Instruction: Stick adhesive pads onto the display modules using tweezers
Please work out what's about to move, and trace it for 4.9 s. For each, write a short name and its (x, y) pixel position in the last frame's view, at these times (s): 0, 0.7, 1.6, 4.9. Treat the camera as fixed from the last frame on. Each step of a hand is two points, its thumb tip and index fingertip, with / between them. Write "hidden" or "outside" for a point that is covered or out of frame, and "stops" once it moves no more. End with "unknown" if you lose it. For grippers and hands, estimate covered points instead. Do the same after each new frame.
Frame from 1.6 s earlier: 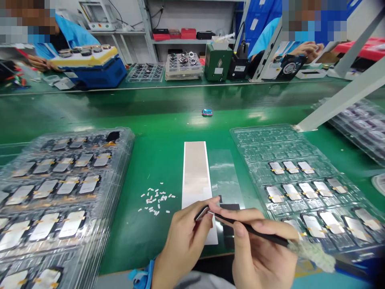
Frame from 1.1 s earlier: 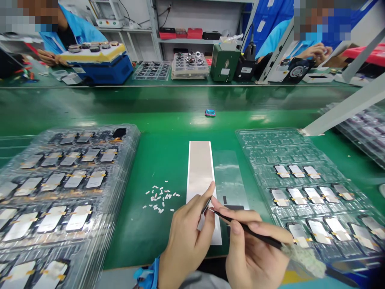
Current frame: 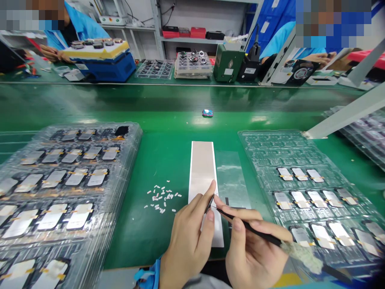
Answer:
black tweezers with taped handle: (268, 237) (267, 237) (265, 240) (273, 217)
right hand: (237, 218)/(256, 227) (238, 219)/(258, 228) (233, 220)/(253, 231) (242, 203)/(263, 210)

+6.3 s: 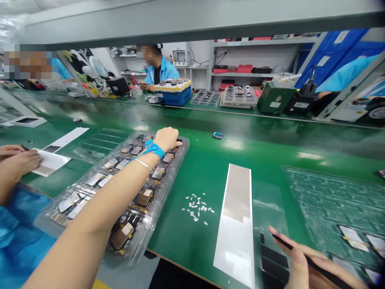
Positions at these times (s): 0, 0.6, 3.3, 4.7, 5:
black tweezers with taped handle: (322, 271) (325, 274) (243, 206) (262, 219) (257, 231)
display module with flex cable: (178, 142) hidden (226, 249) (214, 234) (212, 228)
left hand: (180, 142)/(178, 137) (182, 184)/(194, 185) (225, 251)/(233, 253) (219, 227)/(216, 231) (219, 220)/(216, 227)
right hand: (287, 242)/(313, 260) (289, 247)/(310, 261) (225, 193)/(227, 203) (226, 207)/(228, 217) (222, 221)/(222, 232)

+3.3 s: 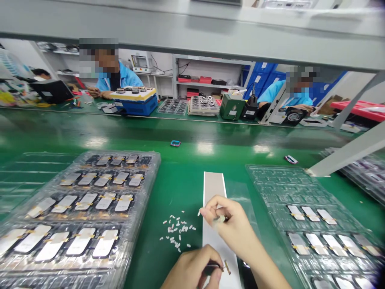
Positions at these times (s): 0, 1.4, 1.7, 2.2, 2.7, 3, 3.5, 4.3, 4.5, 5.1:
black tweezers with taped handle: (221, 218) (238, 227) (236, 238) (234, 241) (233, 244) (234, 244) (251, 228) (255, 226) (253, 225) (276, 242)
display module with flex cable: (212, 268) (198, 259) (195, 251) (197, 248) (196, 247) (196, 246) (202, 247) hidden hidden (215, 238)
left hand: (211, 270)/(219, 270) (202, 251)/(200, 254) (201, 244)/(199, 249) (201, 240)/(199, 247) (202, 244)/(199, 249) (202, 239)/(200, 248) (205, 244)/(205, 249) (220, 261)/(228, 262) (220, 260)/(227, 262) (214, 240)/(217, 240)
right hand: (203, 209)/(206, 219) (206, 225)/(209, 234) (205, 242)/(206, 251) (204, 241)/(206, 251) (202, 242)/(207, 254) (203, 242)/(207, 253) (235, 225)/(228, 242) (236, 221)/(232, 225) (236, 221)/(232, 226) (255, 235)/(257, 236)

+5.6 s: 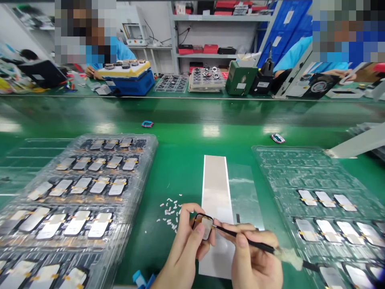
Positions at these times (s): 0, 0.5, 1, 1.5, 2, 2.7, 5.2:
black tweezers with taped handle: (265, 247) (261, 246) (263, 247) (284, 242) (286, 247) (284, 244) hidden
display module with flex cable: (204, 226) (203, 225) (203, 225) (195, 227) (198, 228) (197, 227) hidden
left hand: (199, 217)/(203, 218) (199, 215)/(202, 218) (199, 214)/(202, 219) (205, 218)/(198, 220) (198, 218)/(201, 224) (201, 219)/(203, 222) (248, 263)/(236, 252)
right hand: (239, 233)/(245, 237) (236, 232)/(243, 237) (236, 231)/(244, 236) (258, 226)/(266, 231) (253, 226)/(261, 230) (251, 227)/(249, 226) unknown

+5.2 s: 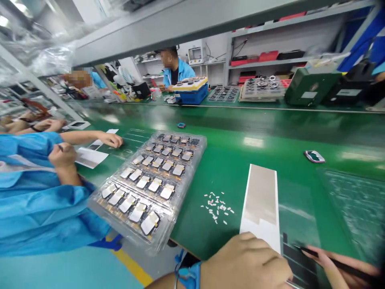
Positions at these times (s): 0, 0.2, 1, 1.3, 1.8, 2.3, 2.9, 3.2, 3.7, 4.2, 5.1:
black tweezers with taped handle: hidden (363, 271) (362, 269) (360, 268) outside outside outside outside outside outside outside
display module with flex cable: hidden hidden hidden hidden (284, 259) (276, 248) (271, 245) (271, 239) stops
left hand: outside/(283, 275) outside/(298, 288) (296, 288)/outside (296, 288)/outside (288, 259)/(289, 265) (275, 248)/(295, 229) (272, 247)/(291, 229) (271, 243)/(287, 218) (272, 244)/(285, 217) (271, 244)/(284, 218) (272, 246)/(284, 220)

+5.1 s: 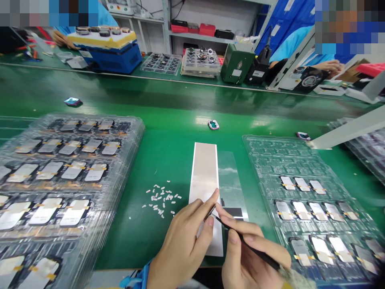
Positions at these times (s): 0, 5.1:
display module with flex cable: (210, 211) (142, 254)
left hand: (210, 218)/(218, 189) (148, 251)/(151, 250)

